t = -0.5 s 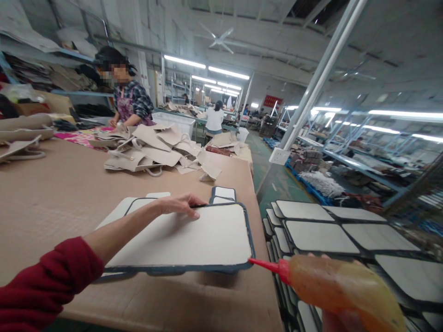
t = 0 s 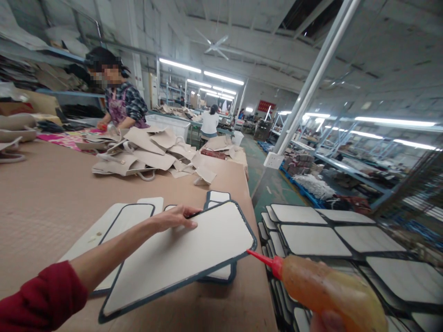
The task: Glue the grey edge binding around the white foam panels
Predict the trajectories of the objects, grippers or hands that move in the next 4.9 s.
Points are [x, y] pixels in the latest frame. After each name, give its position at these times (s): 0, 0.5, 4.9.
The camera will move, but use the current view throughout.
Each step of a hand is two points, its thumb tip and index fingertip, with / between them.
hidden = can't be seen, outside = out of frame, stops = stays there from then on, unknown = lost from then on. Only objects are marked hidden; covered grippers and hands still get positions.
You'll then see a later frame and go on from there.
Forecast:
white foam panel with grey binding: [180, 258] [185, 258] [195, 233]
left hand: [198, 228]/[209, 220] [202, 227]/[210, 219] [203, 200]/[206, 195]

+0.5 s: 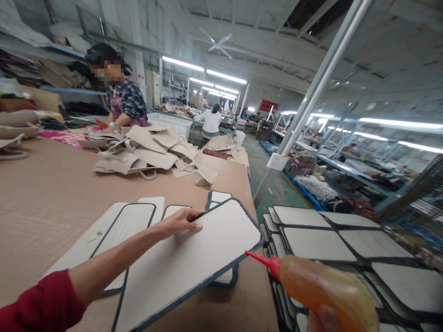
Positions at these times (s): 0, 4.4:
white foam panel with grey binding: [187, 263] [197, 236]
left hand: [205, 231]/[213, 222] [205, 201]/[208, 197]

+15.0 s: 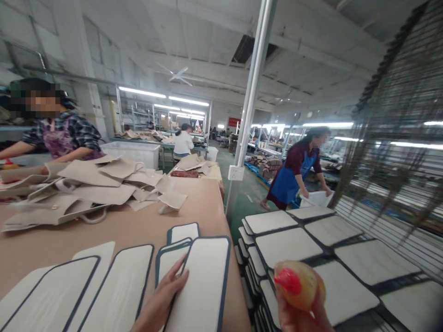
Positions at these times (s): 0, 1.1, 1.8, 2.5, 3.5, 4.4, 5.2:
glue squeeze bottle with red nozzle: [299, 284] [286, 271] [280, 291] [280, 294] [289, 290] [279, 286] [273, 273]
white foam panel with grey binding: [201, 290] outside outside outside outside outside outside
left hand: [192, 268]/[191, 256] outside outside outside [157, 317]/[183, 299] [160, 285]/[182, 273] [158, 278]/[180, 266]
right hand: [316, 283]/[298, 274] [295, 274]/[277, 226] [294, 295]/[268, 238] [297, 305]/[272, 244] [293, 302]/[288, 250] [282, 296]/[281, 252] [274, 283]/[276, 243]

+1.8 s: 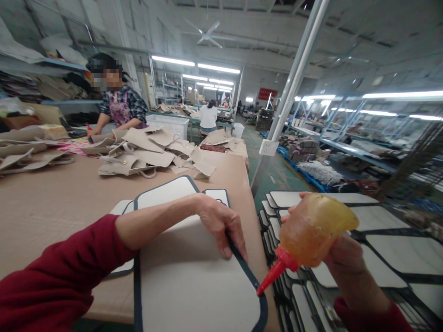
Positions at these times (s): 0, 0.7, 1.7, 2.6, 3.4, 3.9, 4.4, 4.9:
glue squeeze bottle with red nozzle: [313, 231] [314, 230] [319, 234] [308, 233] [304, 223] [303, 233] [306, 237] [307, 238]
white foam panel with grey binding: [192, 267] [184, 269] [183, 250] [186, 243] [185, 238] [184, 234] [183, 229] [178, 224]
left hand: [229, 262]/[249, 270] [218, 257]/[240, 259] [216, 228]/[229, 226] [213, 214]/[226, 212] [211, 210]/[223, 208] [211, 207]/[222, 205] [210, 202]/[219, 202] [207, 194]/[218, 190]
right hand: [331, 229]/[305, 197] [333, 233]/[310, 200] [323, 239]/[322, 210] [312, 237]/[312, 212] [306, 228]/[310, 205] [307, 236]/[310, 213] [306, 244]/[305, 224] unknown

